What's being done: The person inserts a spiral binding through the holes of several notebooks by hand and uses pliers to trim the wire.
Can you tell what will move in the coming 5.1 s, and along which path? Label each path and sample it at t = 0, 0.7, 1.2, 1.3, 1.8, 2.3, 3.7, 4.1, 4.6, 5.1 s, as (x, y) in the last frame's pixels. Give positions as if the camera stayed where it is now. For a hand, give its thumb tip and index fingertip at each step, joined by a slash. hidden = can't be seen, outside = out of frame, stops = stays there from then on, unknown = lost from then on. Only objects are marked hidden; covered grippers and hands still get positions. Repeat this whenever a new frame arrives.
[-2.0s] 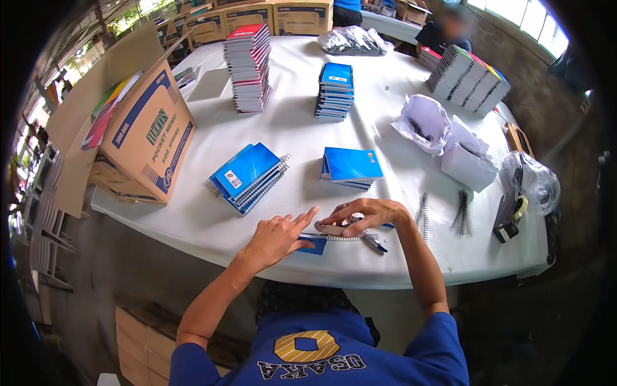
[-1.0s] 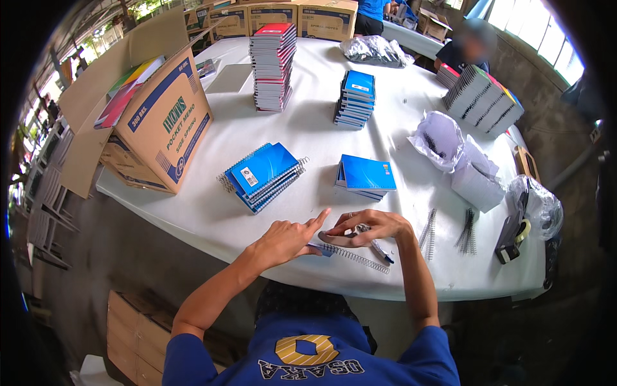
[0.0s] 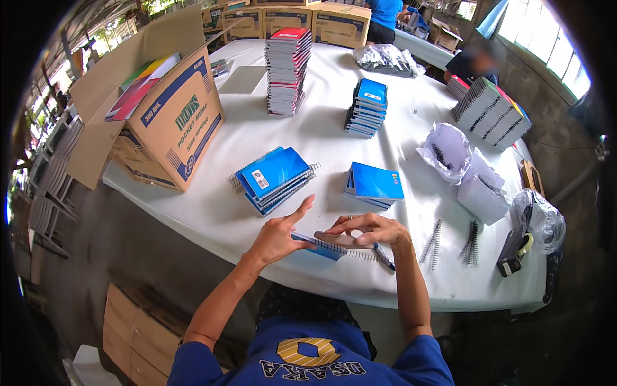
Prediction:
blue notebook: (320, 248) (317, 246) (319, 245) (318, 240) (319, 228) (322, 225) (248, 171) (246, 171) (271, 167) (261, 172)
spiral wire coil: (347, 252) (331, 247) (327, 236) (326, 229) (326, 221) (330, 218) (263, 177) (261, 178) (284, 174) (278, 181)
brown curved pad: (342, 239) (326, 233) (360, 227) (390, 225) (410, 222) stops
blue-handled pliers: (382, 254) (382, 254) (382, 254) (382, 254) (379, 240) (324, 252) (357, 247) stops
left hand: (315, 252)/(315, 199) (310, 246)/(297, 195) (305, 242)/(311, 211) (310, 238)/(316, 223) (316, 239)/(314, 215) (312, 240)/(314, 215) (235, 198)/(224, 179) (229, 192)/(218, 177) (294, 142)/(282, 154) (273, 149)/(259, 122)
right hand: (350, 244)/(329, 232) (333, 239)/(319, 226) (362, 242)/(353, 221) (387, 238)/(384, 219) (377, 255)/(376, 235) (324, 267)/(320, 246) (258, 193)/(255, 163) (257, 190)/(256, 164) (282, 193)/(282, 160) (313, 166)/(315, 142)

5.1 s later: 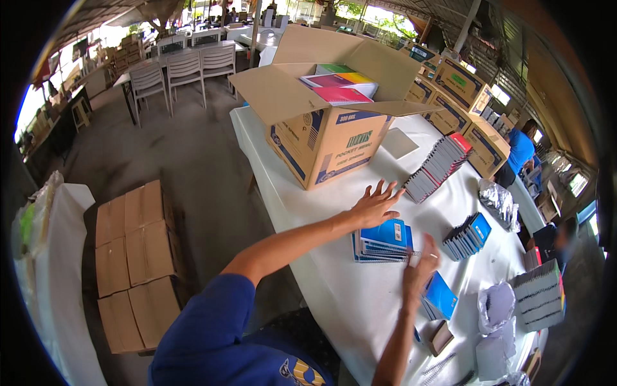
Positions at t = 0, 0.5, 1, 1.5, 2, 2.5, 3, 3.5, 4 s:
blue notebook: (442, 295) (441, 292) (444, 291) (421, 303) (370, 301) stops
left hand: (396, 217)/(402, 189) (327, 227)/(324, 200) unknown
right hand: (412, 251)/(428, 236) (451, 299)/(452, 309) (455, 301)/(459, 308) (432, 312)/(443, 308) (380, 311)/(385, 304) (377, 313)/(380, 305) stops

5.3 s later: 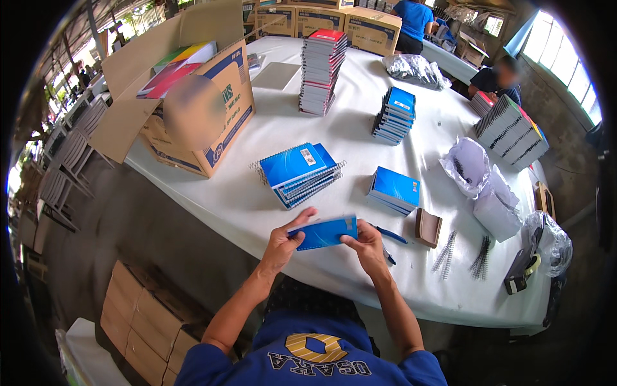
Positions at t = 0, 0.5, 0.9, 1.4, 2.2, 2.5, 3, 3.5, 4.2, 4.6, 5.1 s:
blue notebook: (323, 233) (333, 238) (332, 241) (331, 239) (336, 240) (332, 239) (330, 239) (330, 239) (325, 242) (328, 248) (329, 244)
spiral wire coil: (443, 253) (443, 253) (443, 253) (443, 253) (457, 240) (385, 244) (380, 242) (378, 242) (378, 257) (377, 258) (383, 257)
brown curved pad: (428, 228) (428, 228) (428, 228) (428, 228) (428, 228) (428, 228) (428, 228) (428, 228) (424, 225) (402, 227) (366, 241)
left hand: (309, 234)/(311, 209) (311, 241)/(281, 184) (314, 243)/(324, 205) (347, 248)/(358, 217) (350, 245)/(359, 219) (349, 244)/(355, 222) (350, 243)/(356, 220) (352, 241)/(356, 220) (349, 256)/(361, 243) (339, 253)/(351, 223) (341, 252)/(351, 218)
right hand: (341, 236)/(342, 230) (354, 240)/(348, 231) (341, 245)/(341, 236) (348, 244)/(350, 234) (457, 229)/(459, 229) (370, 243)/(367, 235) (367, 247)/(365, 239) (367, 246)/(371, 239) (411, 239)/(410, 222) (404, 237)/(397, 223) (374, 247)/(364, 238)

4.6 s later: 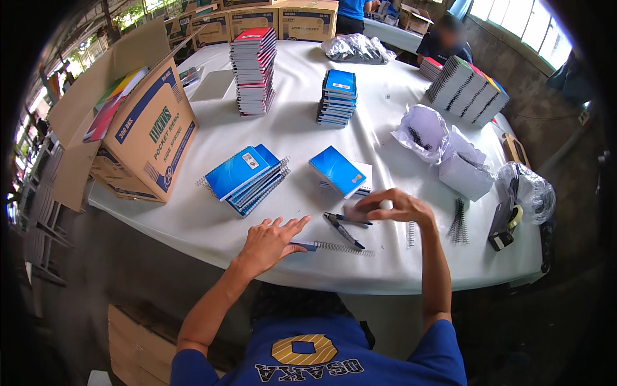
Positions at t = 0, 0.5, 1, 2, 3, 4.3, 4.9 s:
blue notebook: (293, 247) (294, 243) (299, 242) (304, 241) (301, 247) (291, 224) (286, 207)
spiral wire coil: (342, 249) (348, 246) (334, 249) (320, 237) (307, 246) (298, 218) (290, 206)
brown curved pad: (364, 210) (327, 233) (321, 230) (319, 224) (366, 212) (413, 193) (413, 193)
blue-handled pliers: (343, 225) (343, 225) (343, 225) (343, 225) (343, 225) (339, 227) (295, 247)
left hand: (305, 250)/(311, 218) (307, 249)/(311, 212) (306, 252)/(306, 211) (296, 244)/(286, 197) (291, 248)/(295, 215) (290, 234)/(284, 205) (287, 226)/(279, 199)
right hand: (369, 221)/(360, 207) (338, 238)/(328, 230) (335, 238)/(323, 229) (322, 227)/(315, 222) (374, 219)/(365, 210) (340, 244)/(347, 224) (303, 254)/(304, 232)

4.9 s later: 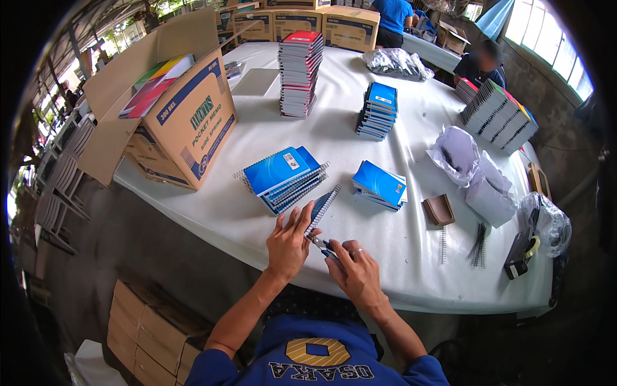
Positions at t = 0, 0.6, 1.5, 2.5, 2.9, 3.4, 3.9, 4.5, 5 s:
blue notebook: (319, 210) (280, 161) (281, 169) stops
blue notebook: (379, 182) (379, 182) (379, 182) (379, 182) (382, 182) (394, 181) (345, 230) (333, 244) (348, 243)
spiral wire coil: (323, 210) (286, 159) (293, 180) stops
spiral wire coil: (444, 243) (444, 243) (444, 243) (444, 243) (444, 243) (444, 243) (444, 243) (444, 243) (446, 231)
blue-handled pliers: (327, 250) (364, 228) (373, 234) stops
left hand: (317, 229)/(313, 202) (268, 177)/(279, 150) (283, 151)/(276, 165) (264, 178)/(247, 153) (263, 215)/(246, 192) (295, 230)/(292, 207) (329, 242)/(335, 218) (322, 248)/(305, 205) (349, 250)/(357, 224)
right hand: (330, 259)/(335, 237) (363, 237)/(368, 219) (291, 189)/(285, 176) (409, 177)/(424, 173) (412, 184)/(419, 192) (414, 184)/(419, 186) (353, 244)/(375, 221) (339, 251)/(345, 245) (444, 228)/(447, 224)

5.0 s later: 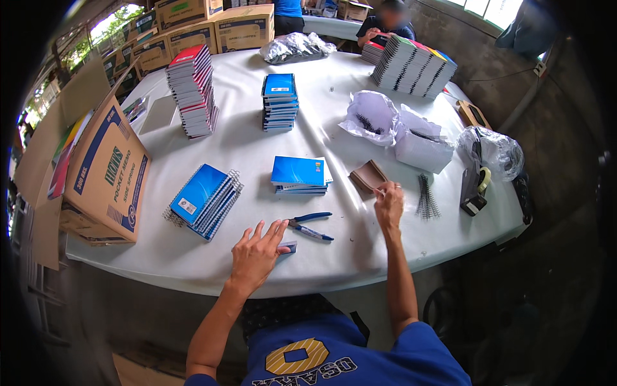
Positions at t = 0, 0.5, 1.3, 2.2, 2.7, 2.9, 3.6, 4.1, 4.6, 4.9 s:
blue notebook: (273, 249) (262, 249) (265, 246) (263, 262) (263, 259) (264, 256) (260, 253) (260, 253) (262, 254) (258, 258)
spiral wire coil: (384, 195) (342, 219) (308, 232) (309, 253) (308, 251) (308, 250) (291, 246) (277, 249) (266, 250) (265, 256)
brown curved pad: (368, 179) (368, 179) (368, 179) (360, 185) (286, 238) (284, 235) (276, 233) (268, 238) (256, 236) (336, 205)
left hand: (288, 250)/(285, 222) (274, 248)/(277, 224) (280, 243)/(277, 221) (279, 263)/(279, 228) (277, 260)/(270, 221) (277, 259)/(269, 220) (263, 253)/(237, 208) (262, 253)/(233, 211) (260, 254)/(229, 212) (255, 260)/(256, 224)
right hand: (381, 192)/(383, 188) (332, 224)/(320, 213) (300, 241)/(298, 233) (367, 199)/(356, 179) (304, 240)/(285, 234) (302, 241)/(285, 233) (296, 230)/(281, 228) (289, 236)/(275, 232) (272, 237)/(264, 233) (345, 210)/(337, 197)

